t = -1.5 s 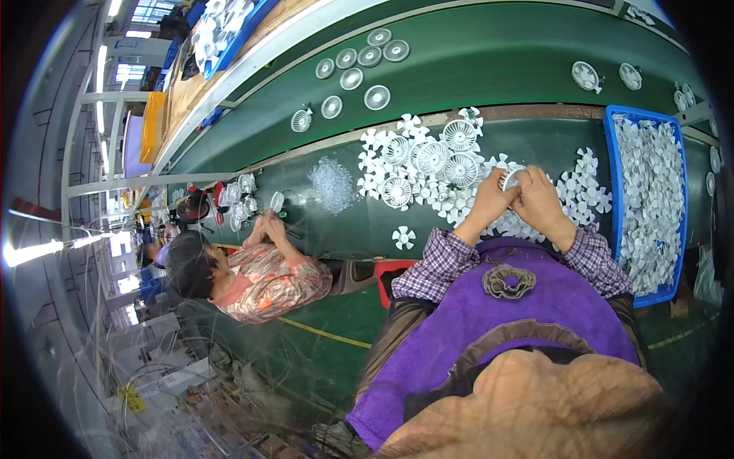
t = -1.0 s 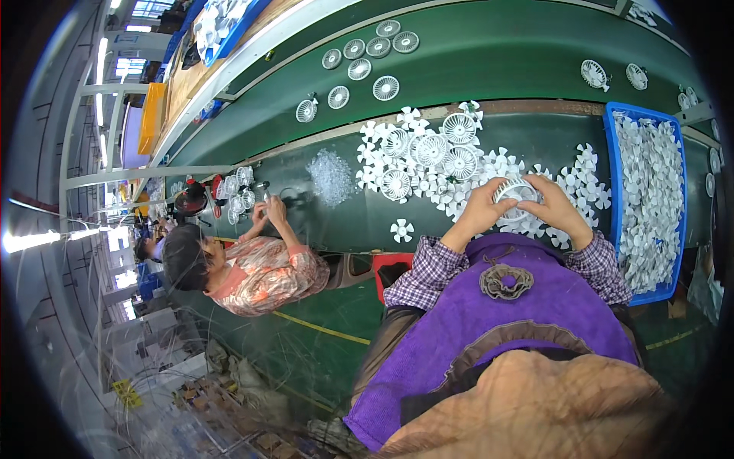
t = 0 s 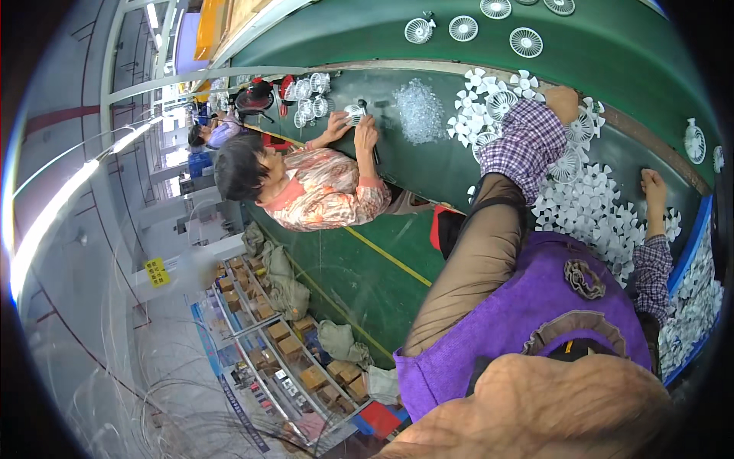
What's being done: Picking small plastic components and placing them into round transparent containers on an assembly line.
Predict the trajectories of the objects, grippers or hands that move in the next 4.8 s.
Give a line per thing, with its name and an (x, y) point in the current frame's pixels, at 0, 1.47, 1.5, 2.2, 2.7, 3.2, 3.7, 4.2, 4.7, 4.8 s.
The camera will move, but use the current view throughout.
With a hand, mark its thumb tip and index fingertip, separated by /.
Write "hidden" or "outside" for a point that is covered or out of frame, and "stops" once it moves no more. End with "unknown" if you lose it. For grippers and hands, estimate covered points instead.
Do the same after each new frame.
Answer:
round white fan housing: (579, 124) (589, 197) (590, 198) (604, 212) (601, 244) (606, 260) hidden hidden hidden hidden
round white fan housing: (419, 30) (419, 30) (419, 30) (419, 30) (419, 30) (419, 30) (419, 30) (472, 35) (505, 114) (519, 148)
white plastic fan blade: hidden (665, 187) (665, 191) (654, 213) (614, 278) (610, 269) (675, 222) hidden hidden hidden
left hand: (569, 109)/(568, 102) (566, 181)/(567, 170) (569, 182)/(569, 171) (565, 191)/(573, 173) (579, 199)/(578, 190) (584, 217)/(586, 205) (506, 90)/(512, 93) (471, 51)/(472, 48) (488, 109)/(498, 97) (508, 137)/(514, 127)
right hand: (645, 170)/(643, 170) (644, 187)/(647, 179) (642, 194)/(646, 184) (627, 189)/(637, 175) (578, 214)/(586, 197) (587, 228)/(596, 208) (636, 182)/(640, 191) (624, 174)/(628, 182) (603, 172)/(606, 160) (603, 170)/(605, 163)

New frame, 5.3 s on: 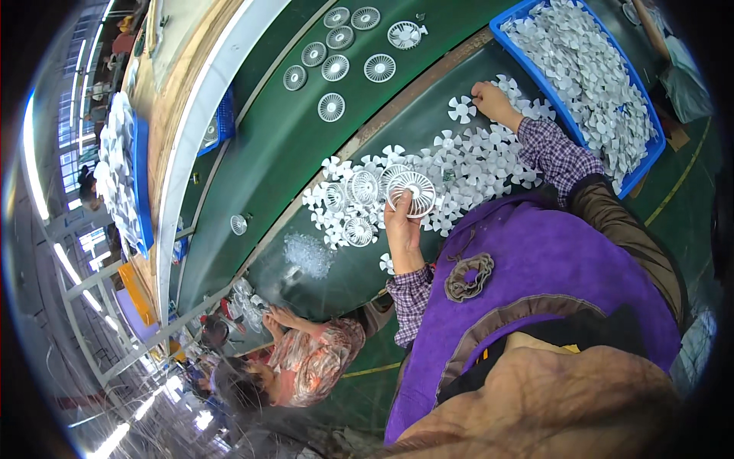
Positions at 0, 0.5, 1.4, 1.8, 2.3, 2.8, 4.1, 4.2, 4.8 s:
round white fan housing: (411, 194) (387, 179) (425, 187) (420, 167) (470, 10) stops
round white fan housing: (365, 187) (365, 187) (365, 187) (365, 187) (364, 191) (360, 234) (403, 186) (404, 188) (431, 151)
white plastic fan blade: (461, 109) (463, 105) (443, 168) (439, 161) (414, 46) stops
white plastic fan blade: hidden hidden hidden hidden hidden hidden (432, 117) (433, 116) (436, 150)
left hand: (406, 192)/(405, 185) (404, 184)/(396, 170) (437, 183)/(425, 170) (418, 187)/(411, 179) (362, 198)/(356, 202) (337, 228)/(349, 208) (404, 188)/(402, 180) (403, 187)/(400, 179) (440, 172)/(433, 149)
right hand: (477, 100)/(477, 95) (466, 112)/(465, 100) (445, 182)/(431, 157) (436, 164)/(435, 156) (466, 118)/(464, 119) (455, 139)/(450, 133) (448, 121)/(447, 116) (450, 122)/(450, 116) (449, 167)/(441, 147)

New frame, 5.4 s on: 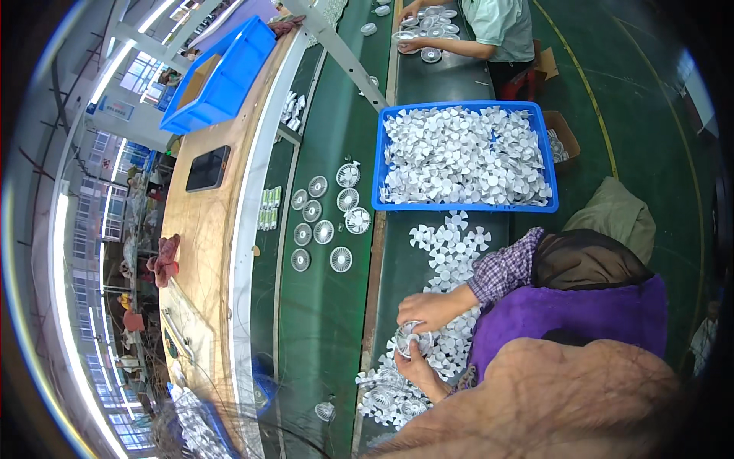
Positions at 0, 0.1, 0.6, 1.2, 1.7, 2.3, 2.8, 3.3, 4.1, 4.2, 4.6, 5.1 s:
round white fan housing: (414, 339) (417, 342) (420, 331) (349, 277) stops
round white fan housing: (325, 411) (325, 411) (325, 411) (325, 411) (320, 394) (401, 368) (410, 346) (403, 355) (417, 362) (416, 359) (414, 343) (440, 340)
white plastic fan blade: (414, 336) (418, 342) (422, 330) (349, 277) stops
white plastic fan blade: hidden hidden hidden hidden hidden hidden hidden hidden (420, 273) (419, 270) (425, 332) (446, 333)
left hand: (413, 341)/(404, 338) (417, 343)/(408, 339) (421, 346)/(408, 346) (355, 407)/(358, 402) (337, 400)/(338, 395) (393, 376)/(396, 369) (402, 350)/(403, 346) (402, 359)/(402, 354) (416, 366)/(411, 362) (420, 368)/(410, 362) (424, 356)/(408, 347) (433, 353)/(421, 350)
right hand: (419, 334)/(403, 326) (422, 335)/(404, 325) (420, 328)/(415, 322) (412, 294)/(418, 284) (416, 303)/(418, 292) (415, 263)/(406, 254) (398, 263)/(398, 259) (405, 267)/(402, 263) (422, 281)/(413, 278) (421, 283)/(412, 278) (424, 348)/(408, 345) (432, 347)/(413, 341)

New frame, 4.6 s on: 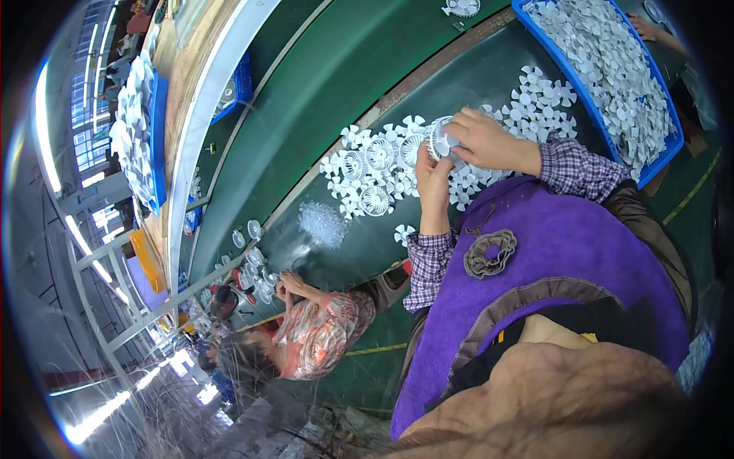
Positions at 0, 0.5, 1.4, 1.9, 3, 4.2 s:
round white fan housing: (442, 138) (461, 158) (428, 28) stops
round white fan housing: (414, 150) (414, 150) (420, 153) (411, 170) (445, 141) (453, 156)
white plastic fan blade: (448, 138) (463, 158) (428, 28) stops
white plastic fan blade: hidden hidden (487, 117) (483, 97) (458, 133) (453, 156)
left hand: (449, 158)/(440, 135) (456, 163)/(446, 150) (414, 162)/(402, 161) (410, 178)/(406, 162) (437, 161)/(432, 143) (451, 159)/(445, 147)
right hand: (459, 151)/(449, 134) (467, 157)/(455, 134) (498, 127)/(489, 116) (504, 96)/(497, 85) (465, 139)/(460, 123) (457, 161)/(448, 141)

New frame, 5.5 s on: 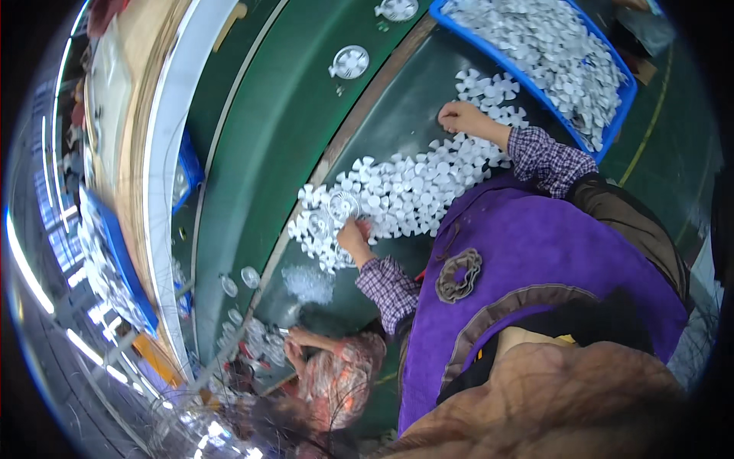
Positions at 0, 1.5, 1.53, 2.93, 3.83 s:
round white fan housing: (343, 208) (375, 191) (377, 186) (387, 181) (353, 25)
white plastic fan blade: hidden (449, 86) (452, 86) (547, 225) hidden
left hand: (350, 214)/(361, 220) (378, 192)/(373, 181) (381, 189)/(374, 177) (411, 198)/(397, 186) (327, 223)/(333, 227)
right hand: (445, 121)/(445, 123) (443, 97)/(438, 86) (445, 97)/(441, 86) (412, 197)/(405, 174) (451, 105)/(450, 107)

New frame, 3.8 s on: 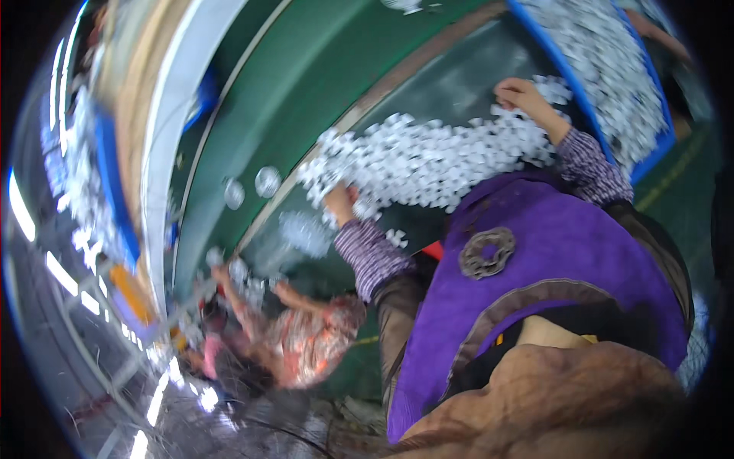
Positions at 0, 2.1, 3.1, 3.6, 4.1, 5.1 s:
round white fan housing: hidden (419, 152) (410, 164) (408, 160) (422, 141) (457, 128)
white plastic fan blade: hidden (479, 71) (479, 71) (481, 77) (484, 96) (459, 128)
left hand: (339, 179)/(344, 185) (425, 173)/(413, 148) (408, 163)/(399, 151) (406, 158)/(394, 148) (423, 150)/(406, 139) (463, 134)/(455, 129)
right hand: (500, 91)/(498, 93) (510, 98)/(509, 88) (514, 97)/(515, 86) (497, 97)/(498, 82) (495, 115)/(492, 95) (475, 144)/(470, 127)

